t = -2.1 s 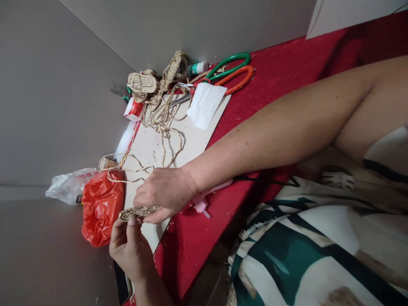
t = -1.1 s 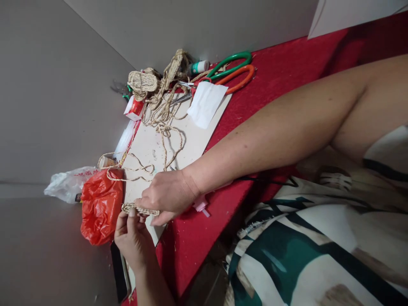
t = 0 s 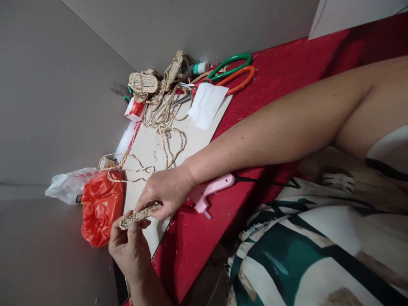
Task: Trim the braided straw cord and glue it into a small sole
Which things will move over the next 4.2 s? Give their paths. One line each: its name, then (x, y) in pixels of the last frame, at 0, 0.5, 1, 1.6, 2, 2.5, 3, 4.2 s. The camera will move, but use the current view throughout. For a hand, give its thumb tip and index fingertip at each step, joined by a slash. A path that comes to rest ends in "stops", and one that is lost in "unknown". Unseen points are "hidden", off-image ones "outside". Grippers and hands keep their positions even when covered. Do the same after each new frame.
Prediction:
small woven straw sole: (140, 215) (140, 215) (138, 215) (114, 217) (115, 223) (121, 221) (131, 216) (133, 215)
pink hot glue gun: (206, 193) (206, 193) (206, 193) (206, 193) (201, 192) (154, 168) (152, 198) hidden
braided straw cord: (167, 158) (166, 157) (164, 156) (135, 193) stops
left hand: (133, 219)/(129, 216) (129, 221)/(126, 219) (140, 216)/(130, 210) (116, 218)/(110, 218) (116, 222)/(110, 220) (119, 223)/(117, 221) (129, 216)/(129, 213) (132, 216)/(132, 213)
right hand: (157, 214)/(143, 219) (156, 212)/(142, 216) (152, 214)/(134, 212) (170, 198)/(169, 187) (216, 197)/(201, 192) (158, 194)/(155, 181) (151, 221)/(152, 217) unknown

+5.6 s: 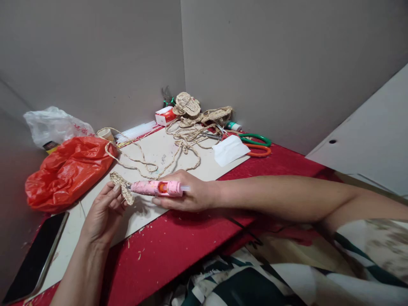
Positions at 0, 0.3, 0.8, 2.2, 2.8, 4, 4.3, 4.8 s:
small woven straw sole: (122, 188) (122, 187) (120, 187) (116, 185) (114, 185) (115, 187) (119, 187) (121, 188)
pink hot glue gun: (158, 189) (159, 189) (160, 191) (160, 195) (160, 199) (176, 233) stops
braided straw cord: (169, 167) (169, 167) (169, 167) (169, 167) (169, 167) (133, 184) (136, 186) (142, 186)
left hand: (124, 188)/(121, 182) (124, 187)/(120, 182) (122, 187)/(116, 185) (117, 185)/(112, 183) (114, 185)/(110, 183) (113, 188)/(108, 184) (117, 188)/(111, 184) (121, 189)/(115, 185)
right hand: (156, 203)/(168, 203) (157, 204)/(169, 203) (157, 206)/(167, 204) (157, 211)/(166, 208) (160, 216)/(172, 211) (133, 188)/(124, 187) (135, 189)/(126, 190) (134, 189)/(127, 192)

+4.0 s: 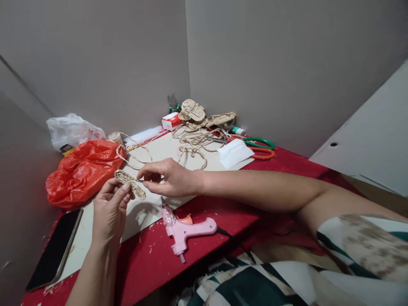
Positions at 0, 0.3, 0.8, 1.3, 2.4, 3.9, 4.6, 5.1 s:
small woven straw sole: (130, 184) (133, 184) (135, 185) (139, 186) (149, 210) (146, 188) (146, 190) (145, 185)
braided straw cord: (150, 179) (151, 181) (156, 182) (158, 180) (166, 186) (186, 169) stops
left hand: (129, 184)/(124, 181) (132, 185)/(126, 181) (136, 185)/(130, 182) (139, 186)/(132, 183) (133, 183)/(130, 180) (144, 198)/(137, 182) (141, 197)/(134, 185) (139, 190)/(133, 183)
right hand: (147, 184)/(139, 183) (149, 186)/(140, 186) (148, 186)/(141, 188) (148, 185)/(144, 191) (153, 174)/(146, 176) (148, 194)/(148, 187) (150, 196)/(147, 191) (148, 192)/(145, 185)

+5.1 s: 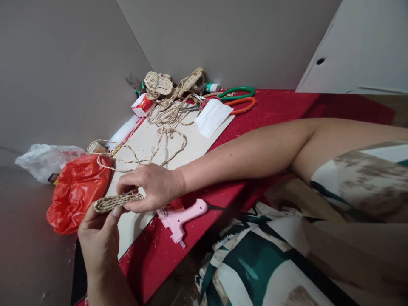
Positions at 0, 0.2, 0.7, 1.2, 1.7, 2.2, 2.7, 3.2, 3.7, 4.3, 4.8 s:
small woven straw sole: (119, 201) (116, 198) (116, 199) (118, 199) (119, 200) (119, 199) (113, 204) (99, 203) (101, 202) (111, 201) (116, 201)
pink hot glue gun: (180, 218) (180, 218) (180, 218) (180, 218) (180, 218) (180, 218) (180, 218) (172, 219) (150, 187) (157, 185) (157, 186)
braided straw cord: (162, 163) (162, 162) (163, 162) (164, 163) (164, 163) (163, 163) (164, 162) (143, 172) stops
left hand: (119, 206)/(111, 200) (118, 202)/(111, 198) (119, 205)/(113, 205) (120, 206)/(114, 208) (122, 206)/(115, 208) (121, 204)/(114, 204) (121, 201)/(115, 197) (100, 202)/(96, 198) (100, 202)/(97, 198) (110, 200)/(109, 194) (115, 200)/(114, 194)
right hand: (125, 205)/(122, 199) (125, 198)/(123, 198) (125, 198)/(124, 199) (125, 198)/(128, 201) (128, 199)/(130, 205) (127, 199)/(128, 203) (126, 200)/(124, 203) (179, 221)/(177, 204) (167, 183)/(155, 184) (157, 202)/(164, 198) (155, 204)/(165, 196)

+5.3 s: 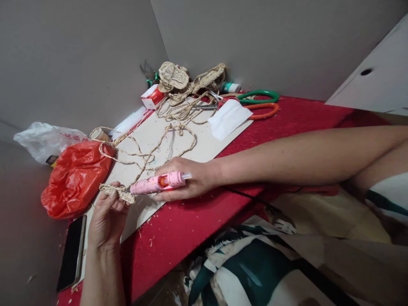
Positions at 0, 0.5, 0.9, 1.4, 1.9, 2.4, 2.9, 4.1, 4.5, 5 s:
pink hot glue gun: (159, 184) (159, 184) (159, 184) (160, 185) (161, 188) (162, 189) (162, 193) (181, 218) stops
braided straw cord: (150, 166) (150, 166) (150, 166) (150, 166) (150, 166) (150, 166) (150, 166) (158, 160) (156, 163) (156, 164)
left hand: (117, 191)/(115, 184) (118, 192)/(116, 184) (114, 191)/(112, 183) (111, 189)/(108, 183) (108, 190)/(108, 181) (111, 189)/(109, 183) (111, 190)/(110, 184) (116, 194)/(113, 187) (119, 190)/(113, 185) (119, 188)/(111, 184)
right hand: (157, 202)/(165, 195) (157, 202)/(167, 193) (157, 203)/(170, 193) (158, 203)/(170, 194) (159, 204)/(174, 194) (160, 204)/(173, 195) (162, 206)/(173, 197) (138, 193)/(141, 192) (143, 196)/(141, 196) (134, 199)/(138, 189)

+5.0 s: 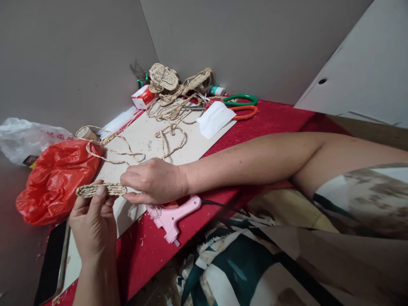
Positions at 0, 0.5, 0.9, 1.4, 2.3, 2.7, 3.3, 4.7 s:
small woven straw sole: (102, 190) (120, 208) (128, 211) (128, 212) (128, 206) (126, 201) (105, 202) (111, 206)
braided straw cord: (147, 162) (143, 162) (142, 159) (144, 159) (142, 158) (141, 159) (132, 152) (132, 152)
left hand: (107, 187)/(99, 183) (109, 193)/(111, 190) (128, 197)/(132, 201) (129, 196)/(132, 197) (127, 193)/(125, 190) (129, 191)/(124, 183) (102, 187)/(101, 184) (107, 191)/(105, 186)
right hand: (124, 197)/(128, 188) (140, 196)/(138, 194) (142, 195)/(140, 194) (143, 196)/(141, 194) (134, 191)/(130, 186) (133, 189)/(131, 187) (147, 200)/(144, 190) unknown

